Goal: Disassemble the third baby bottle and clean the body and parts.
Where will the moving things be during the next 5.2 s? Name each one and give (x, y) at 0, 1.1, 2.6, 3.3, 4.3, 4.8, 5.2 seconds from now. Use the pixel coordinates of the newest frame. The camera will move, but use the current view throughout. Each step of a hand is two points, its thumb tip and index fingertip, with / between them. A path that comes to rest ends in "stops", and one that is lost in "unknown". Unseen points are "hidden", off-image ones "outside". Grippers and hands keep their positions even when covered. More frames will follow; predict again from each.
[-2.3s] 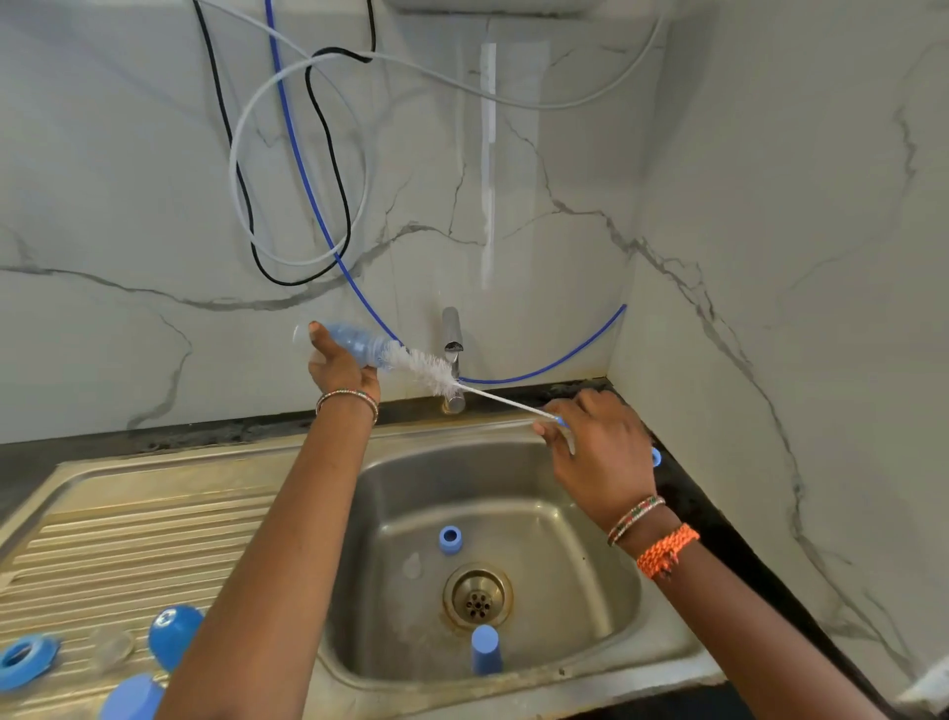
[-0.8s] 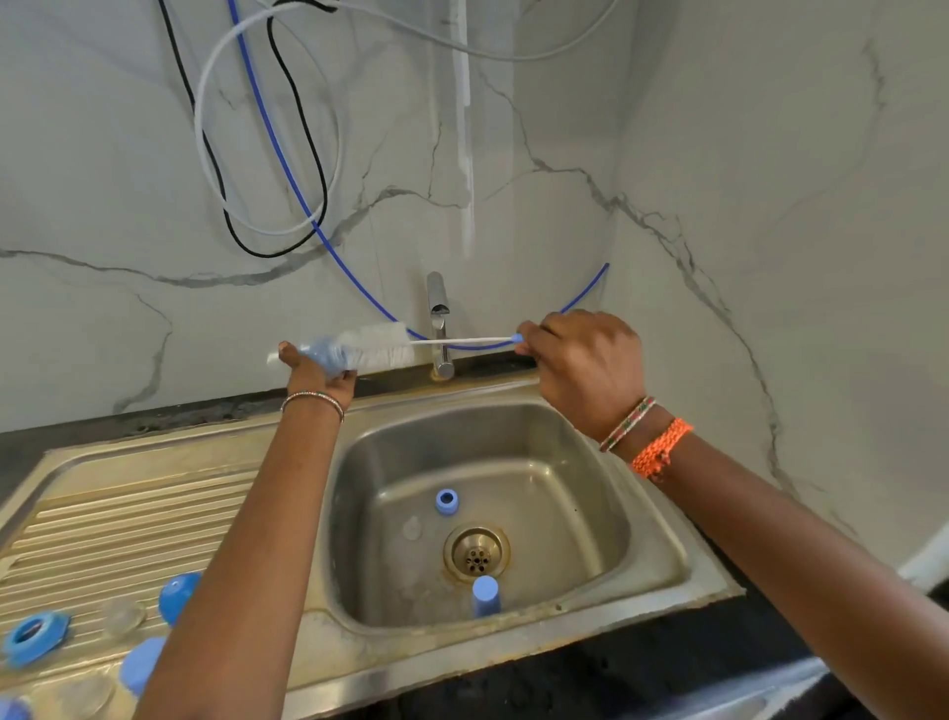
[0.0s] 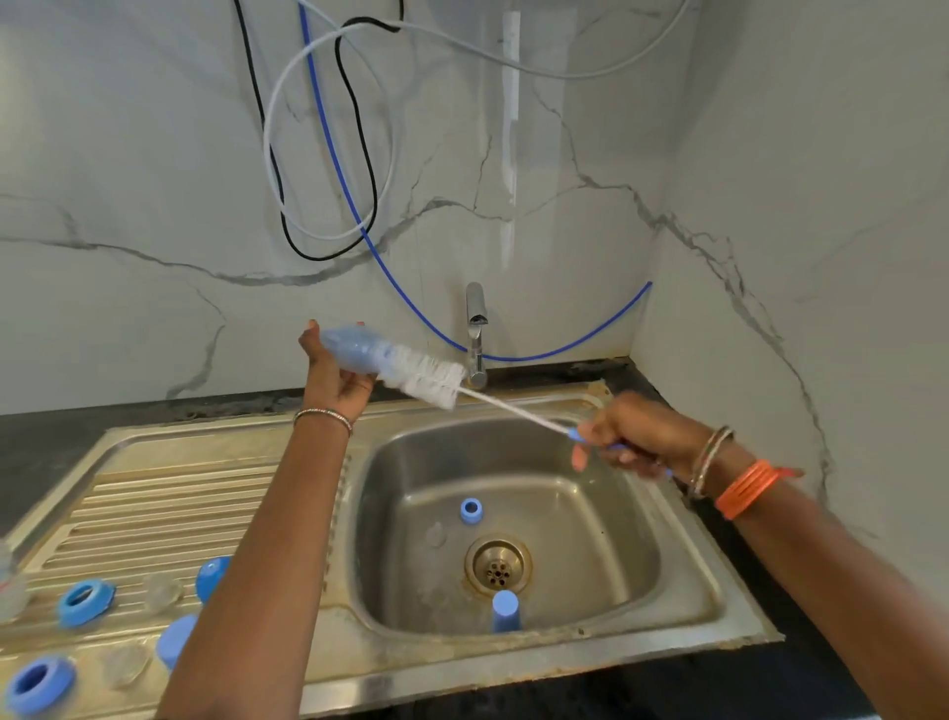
clear baby bottle body: (353, 349) (362, 359) (362, 348) (360, 344) (377, 377) (383, 398) (384, 397)
blue and white bottle brush: (452, 387) (471, 375) (463, 402) (465, 408) (481, 386) (482, 406) (482, 402)
left hand: (320, 327)/(360, 327) (326, 324)/(360, 342) (326, 329)/(352, 326) (319, 310)/(360, 313) (342, 350)/(381, 360) (365, 365)/(385, 377) (371, 372)/(380, 375)
right hand: (576, 418)/(575, 449) (614, 390)/(600, 378) (569, 459)/(581, 484) (557, 459)/(565, 472) (627, 420)/(611, 411) (620, 433)/(610, 426) (627, 434)/(607, 427)

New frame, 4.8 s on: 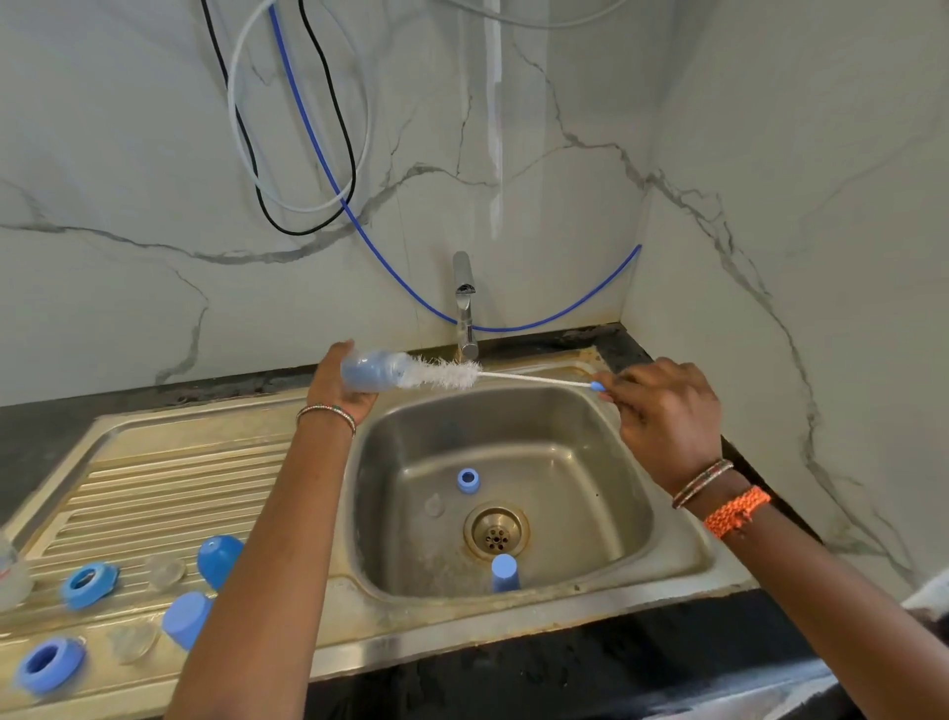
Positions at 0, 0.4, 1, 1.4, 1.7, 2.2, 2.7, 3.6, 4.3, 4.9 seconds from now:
clear baby bottle body: (372, 371) (373, 370) (373, 375) (366, 374) (363, 375) (353, 360) (355, 358) (356, 345) (417, 329) (396, 314)
blue and white bottle brush: (472, 374) (471, 371) (472, 402) (470, 376) (469, 385) (466, 369) (467, 378) (465, 381) (481, 317) (465, 300)
left hand: (352, 339)/(373, 350) (358, 346)/(368, 349) (362, 348)/(378, 355) (358, 351)/(374, 353) (345, 340)/(373, 352) (356, 337)/(375, 350) (356, 320)/(374, 338) (343, 324)/(354, 323) (414, 322)/(395, 326) (411, 318)/(372, 308)
right hand: (610, 394)/(599, 389) (617, 395)/(597, 390) (584, 422)/(584, 450) (589, 390)/(586, 401) (582, 402)/(587, 407) (594, 401)/(594, 402) (572, 404)/(591, 389) (571, 421)/(574, 425) (561, 390)/(539, 369) (553, 372)/(522, 350)

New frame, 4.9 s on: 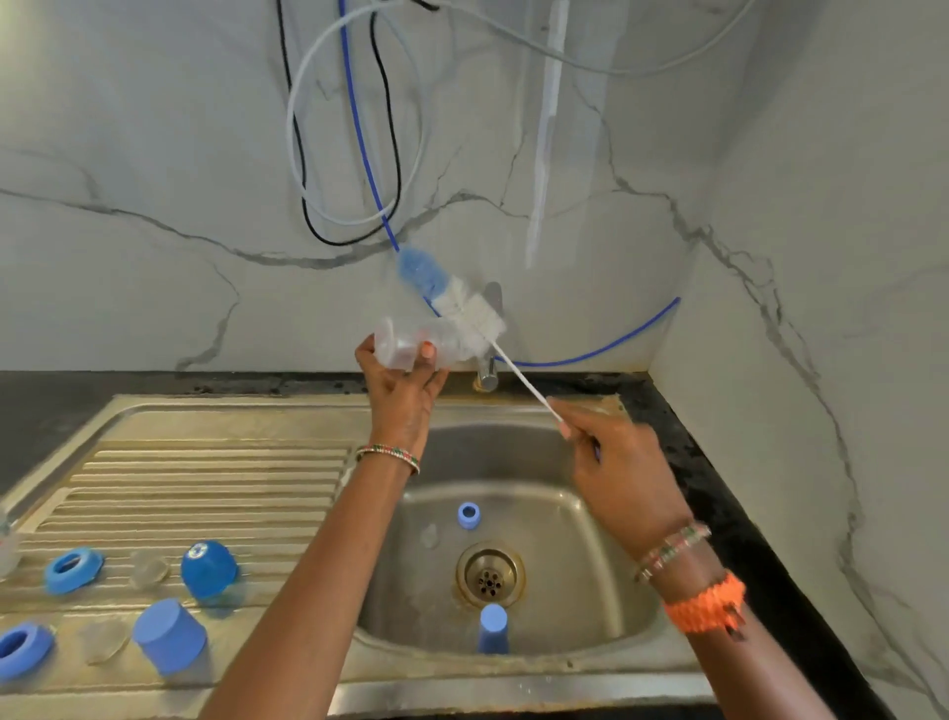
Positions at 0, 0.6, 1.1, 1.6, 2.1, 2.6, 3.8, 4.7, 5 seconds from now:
clear baby bottle body: (418, 341) (436, 328) (342, 337) (381, 360) (440, 382) (429, 375) (434, 357) (377, 346) (369, 353)
blue and white bottle brush: (491, 338) (482, 302) (439, 330) (460, 366) (473, 353) (503, 389) (472, 347) (454, 382) (493, 374)
left hand: (433, 347)/(394, 332) (446, 336)/(405, 322) (356, 309)/(336, 346) (377, 330)/(371, 353) (431, 356)/(450, 381) (419, 365)/(443, 381) (407, 337)/(441, 359) (376, 329)/(363, 342) (390, 343)/(352, 338)
right hand: (573, 428)/(543, 399) (560, 367)/(534, 351) (527, 413)/(502, 378) (540, 478)/(525, 420) (562, 470)/(543, 408) (593, 486)/(577, 430) (524, 441)/(493, 429) (523, 460)/(487, 450) (560, 471)/(535, 457)

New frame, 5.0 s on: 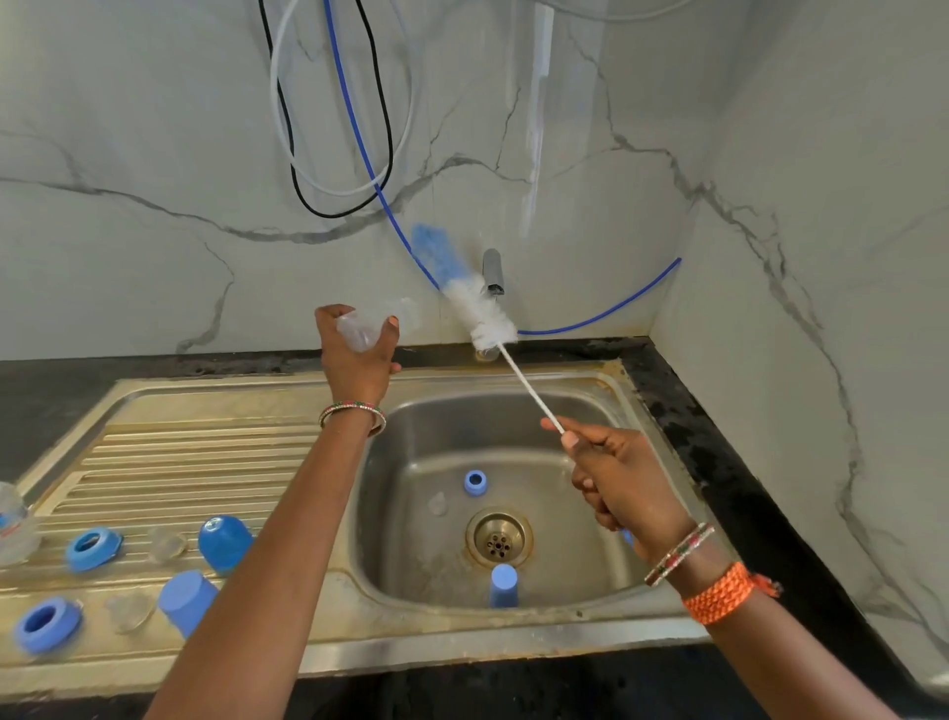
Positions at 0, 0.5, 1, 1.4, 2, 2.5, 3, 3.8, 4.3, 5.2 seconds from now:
clear baby bottle body: (372, 325) (399, 332) (438, 355) (464, 351) (563, 433) (553, 430) (464, 489) (437, 545) stops
blue and white bottle brush: (498, 340) (475, 332) (480, 325) (496, 389) (724, 438) (712, 393) (618, 363) (585, 364) (582, 362) (587, 401)
small blue bottle collar ring: (474, 482) (474, 482) (474, 482) (474, 482) (474, 482) (474, 482) (474, 482) (474, 482) (481, 482) (488, 371)
left hand: (393, 315)/(354, 311) (421, 350)/(379, 311) (445, 370)/(416, 347) (454, 348)/(459, 344) (544, 418)/(578, 445) (554, 445)/(566, 463) (474, 525)/(466, 502) (415, 542)/(412, 510) (467, 490)/(479, 474) (478, 354)/(495, 381)
right hand: (568, 433)/(543, 421) (551, 411)/(527, 409) (547, 398)/(524, 386) (562, 453)/(541, 431) (803, 551)/(782, 527) (734, 484)/(728, 471) (616, 445)/(613, 441) (599, 447)/(593, 439) (593, 443)/(588, 438) (657, 482)/(653, 481)

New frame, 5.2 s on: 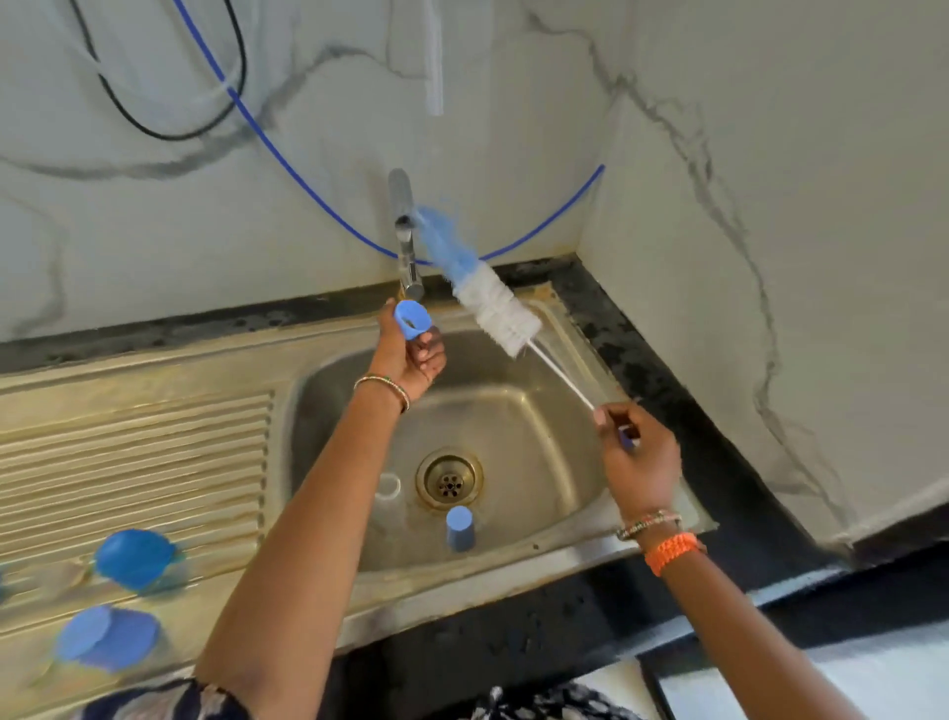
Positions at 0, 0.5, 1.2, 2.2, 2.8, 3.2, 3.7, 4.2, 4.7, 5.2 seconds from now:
blue and white bottle brush: (523, 337) (469, 354) (378, 324) (351, 343) (371, 321) (370, 340) (361, 350) (363, 333) stops
small blue bottle collar ring: (412, 318) (309, 296) (228, 277) (227, 279) (215, 286) (226, 284) (244, 284) (238, 274) (238, 267) (227, 278)
left hand: (398, 299)/(422, 328) (296, 252)/(309, 299) (206, 240)/(265, 265) (231, 241)/(258, 247) (221, 247)/(252, 264) (221, 250)/(263, 265) (248, 251)/(275, 256) (235, 241)/(278, 251) (242, 232)/(277, 239) (243, 238)/(252, 243)
right hand: (599, 410)/(595, 411) (599, 396)/(588, 403) (492, 372)/(527, 363) (494, 387)/(494, 417) (524, 362)/(504, 348) (492, 368)/(493, 389) (485, 378)/(496, 424) (491, 376)/(497, 407) (497, 380)/(495, 406) (499, 367)/(491, 388)

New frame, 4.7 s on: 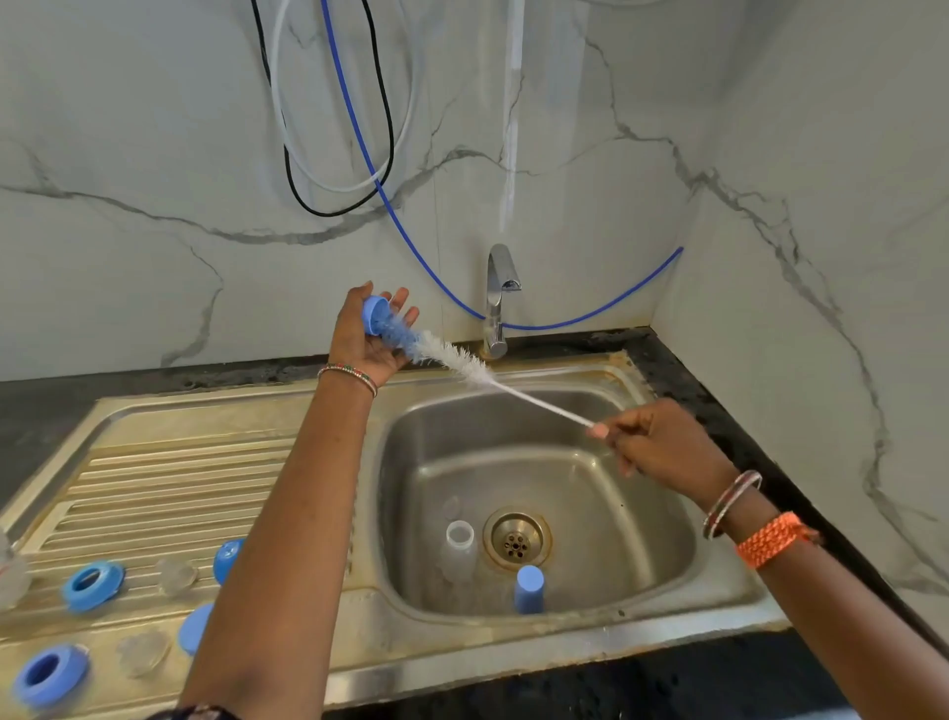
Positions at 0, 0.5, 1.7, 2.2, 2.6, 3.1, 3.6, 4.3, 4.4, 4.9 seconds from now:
blue and white bottle brush: (485, 377) (481, 376) (489, 367) (503, 360) (489, 356) (490, 367) (486, 337) (484, 362) (485, 358) (477, 378)
small blue bottle collar ring: (377, 315) (371, 322) (368, 332) (355, 326) (368, 340) (377, 334) (376, 322) (378, 303) stops
left hand: (379, 288)/(403, 295) (381, 292)/(387, 296) (378, 307)/(393, 312) (363, 304)/(375, 314) (374, 312)/(387, 319) (386, 307)/(403, 313) (377, 288)/(400, 296) (365, 300)/(390, 304) stops
right hand: (594, 430)/(592, 455) (597, 418)/(590, 437) (615, 401)/(608, 414) (636, 407)/(640, 403) (637, 400)/(626, 388) (610, 420)/(609, 421) (622, 384)/(606, 380) (594, 440)/(581, 464) (592, 434)/(575, 456) (592, 461)/(584, 473)

